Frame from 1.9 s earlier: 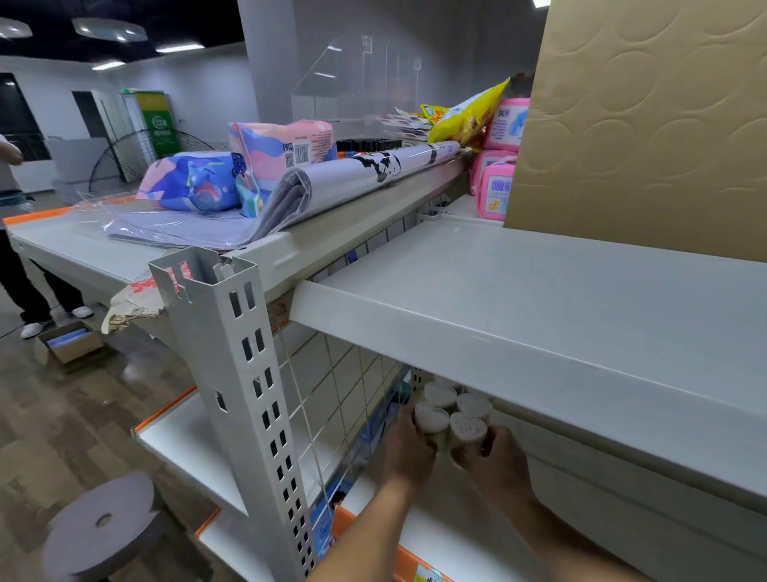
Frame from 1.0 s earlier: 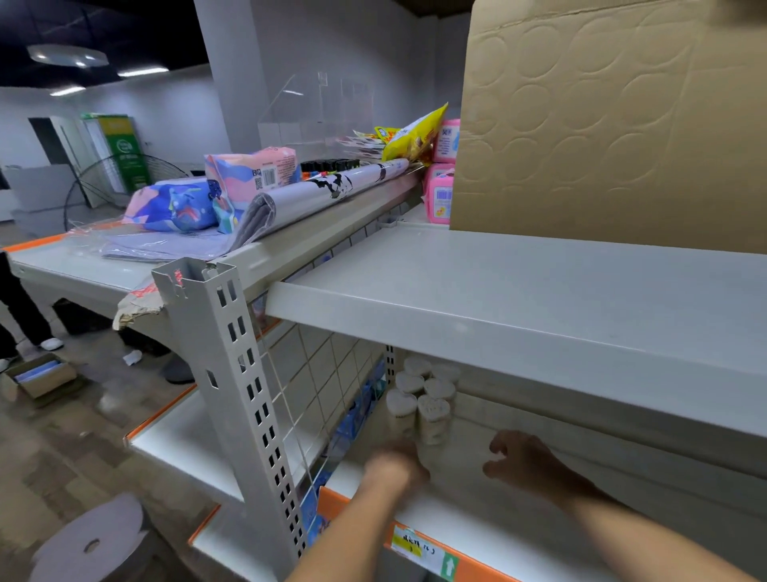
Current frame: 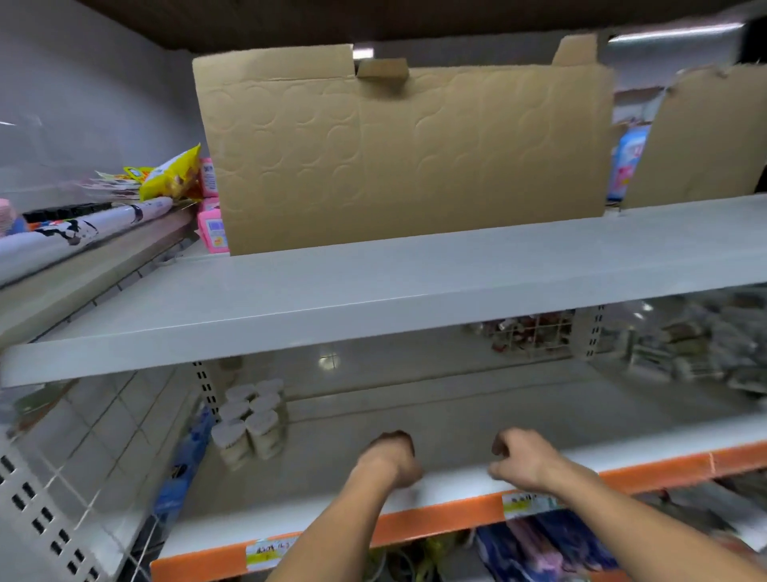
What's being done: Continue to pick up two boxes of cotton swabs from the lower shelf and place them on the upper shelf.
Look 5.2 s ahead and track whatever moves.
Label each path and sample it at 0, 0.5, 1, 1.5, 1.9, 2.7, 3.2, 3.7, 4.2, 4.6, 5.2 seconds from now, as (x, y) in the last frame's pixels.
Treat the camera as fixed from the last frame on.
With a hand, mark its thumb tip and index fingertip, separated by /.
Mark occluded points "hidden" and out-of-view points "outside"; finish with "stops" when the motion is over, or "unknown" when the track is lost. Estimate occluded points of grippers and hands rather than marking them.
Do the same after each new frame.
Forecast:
left hand: (414, 463)/(405, 465) (539, 461)/(530, 454) (722, 479)/(703, 464) outside outside outside outside outside outside outside outside
right hand: (491, 469)/(495, 453) (621, 485)/(620, 471) outside outside outside outside outside outside outside outside outside

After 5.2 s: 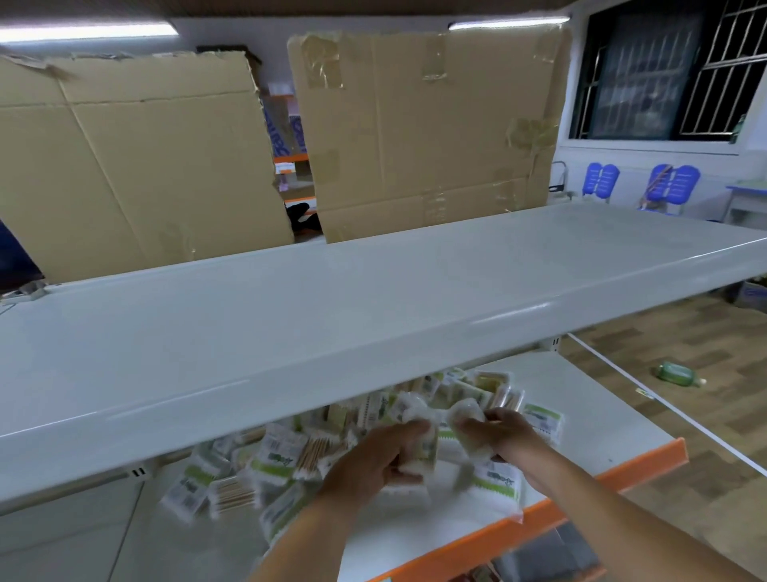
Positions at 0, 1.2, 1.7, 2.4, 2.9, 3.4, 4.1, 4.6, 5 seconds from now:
heart-shaped cotton swab box: (418, 442) (227, 538) outside outside hidden hidden outside outside outside
heart-shaped cotton swab box: (470, 427) (289, 482) outside outside outside outside outside outside outside
left hand: (432, 427)/(433, 430) (245, 556)/(234, 535) outside outside unknown
right hand: (458, 422)/(466, 428) (280, 506)/(306, 483) outside outside outside outside outside outside outside

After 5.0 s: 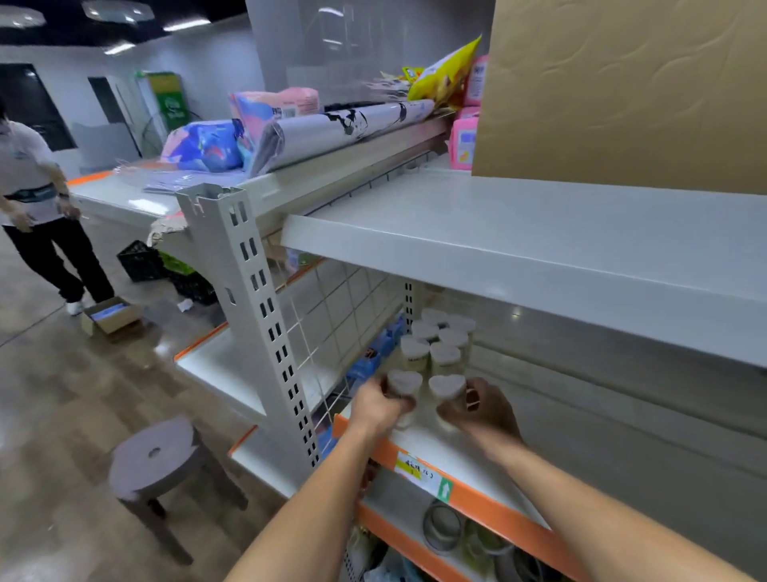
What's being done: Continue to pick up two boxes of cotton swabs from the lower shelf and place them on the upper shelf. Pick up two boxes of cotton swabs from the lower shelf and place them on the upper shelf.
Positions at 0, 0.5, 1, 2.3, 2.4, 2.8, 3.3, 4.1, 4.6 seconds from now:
heart-shaped cotton swab box: (404, 395) (403, 382) (402, 369) (401, 373) (401, 373) (401, 373) (401, 373) hidden hidden
heart-shaped cotton swab box: (448, 398) (437, 389) (435, 378) (432, 381) (432, 381) (432, 381) (432, 381) hidden hidden
left hand: (415, 402)/(400, 381) (413, 390)/(405, 373) (403, 380)/(407, 363) (439, 428)/(430, 420) (464, 437)/(453, 427) (598, 505)/(582, 493) outside outside unknown
right hand: (439, 407)/(454, 392) (428, 399)/(446, 389) (421, 389)/(447, 378) (486, 430)/(501, 432) (505, 444)/(517, 448) (657, 549)/(672, 544) outside unknown

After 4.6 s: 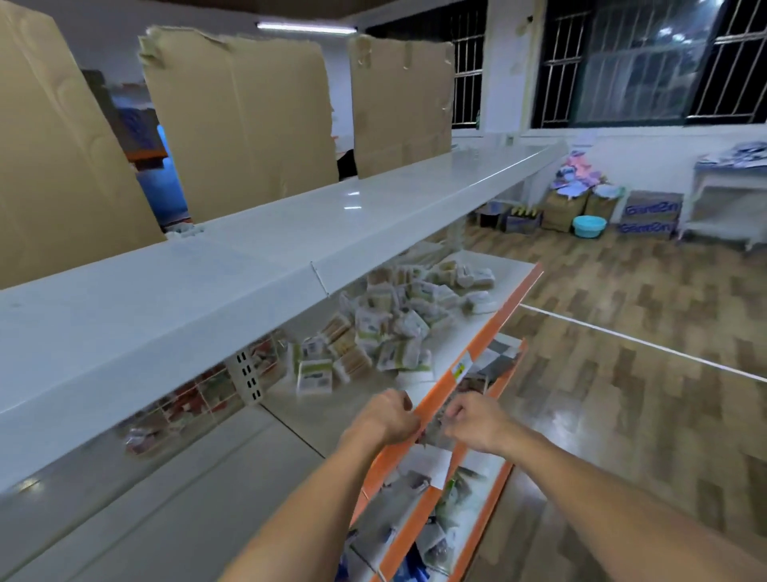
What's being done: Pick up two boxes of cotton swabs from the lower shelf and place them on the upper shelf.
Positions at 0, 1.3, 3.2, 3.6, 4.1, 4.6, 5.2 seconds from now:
heart-shaped cotton swab box: hidden hidden (446, 281) (448, 261) (450, 268) (447, 265) (446, 262)
heart-shaped cotton swab box: hidden hidden (467, 274) (470, 256) (471, 252) (467, 256) (456, 257)
left hand: (414, 415)/(409, 407) (505, 295)/(493, 294) (449, 282)/(434, 276) (456, 263)/(447, 265) (450, 256)/(445, 261) (451, 254)/(440, 264) (450, 260)/(448, 266)
right hand: (449, 428)/(453, 429) (529, 297)/(530, 297) (474, 269)/(463, 267) (470, 248)/(462, 254) (468, 244)/(459, 253) (468, 253)/(458, 254) (457, 264)/(454, 260)

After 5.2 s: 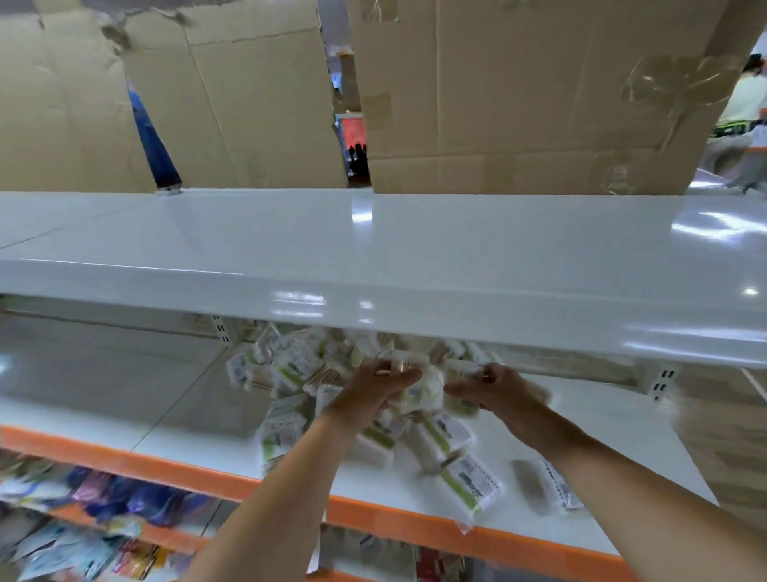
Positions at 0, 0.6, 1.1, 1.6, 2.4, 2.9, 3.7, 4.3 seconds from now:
heart-shaped cotton swab box: (410, 374) (253, 392) (95, 448) outside outside outside outside outside
heart-shaped cotton swab box: (463, 384) (310, 386) (174, 419) (14, 474) outside outside outside outside
left hand: (422, 376)/(411, 383) (265, 398)/(255, 395) (111, 443)/(105, 438) outside outside outside outside outside
right hand: (444, 393)/(461, 385) (294, 403)/(304, 383) (146, 436)/(171, 412) outside/(21, 458) outside outside outside outside

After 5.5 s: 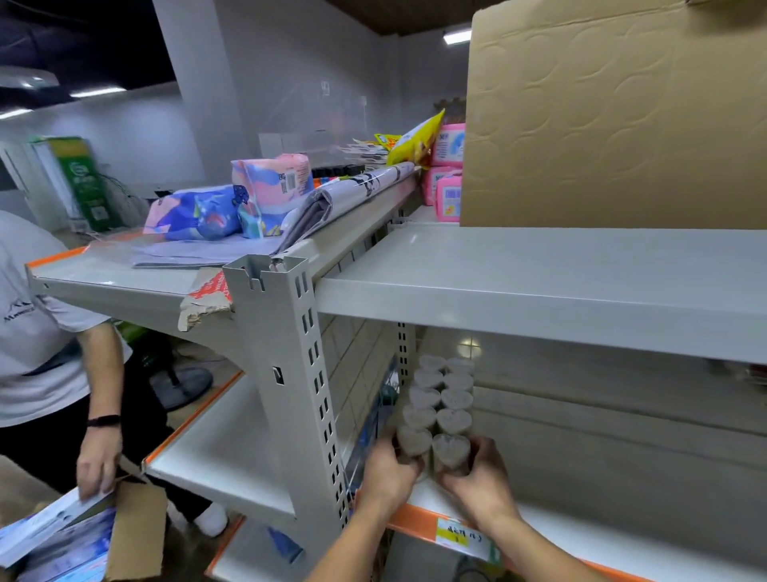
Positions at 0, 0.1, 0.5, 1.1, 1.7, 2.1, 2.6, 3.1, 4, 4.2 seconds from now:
left hand: (426, 461)/(412, 425) (425, 461)/(411, 424) (424, 472)/(403, 442) (462, 516)/(446, 506) (690, 579)/(657, 554) outside outside outside outside outside
right hand: (436, 469)/(453, 459) (436, 469)/(455, 454) (433, 476)/(462, 454) (508, 492)/(518, 483) outside outside outside outside outside outside

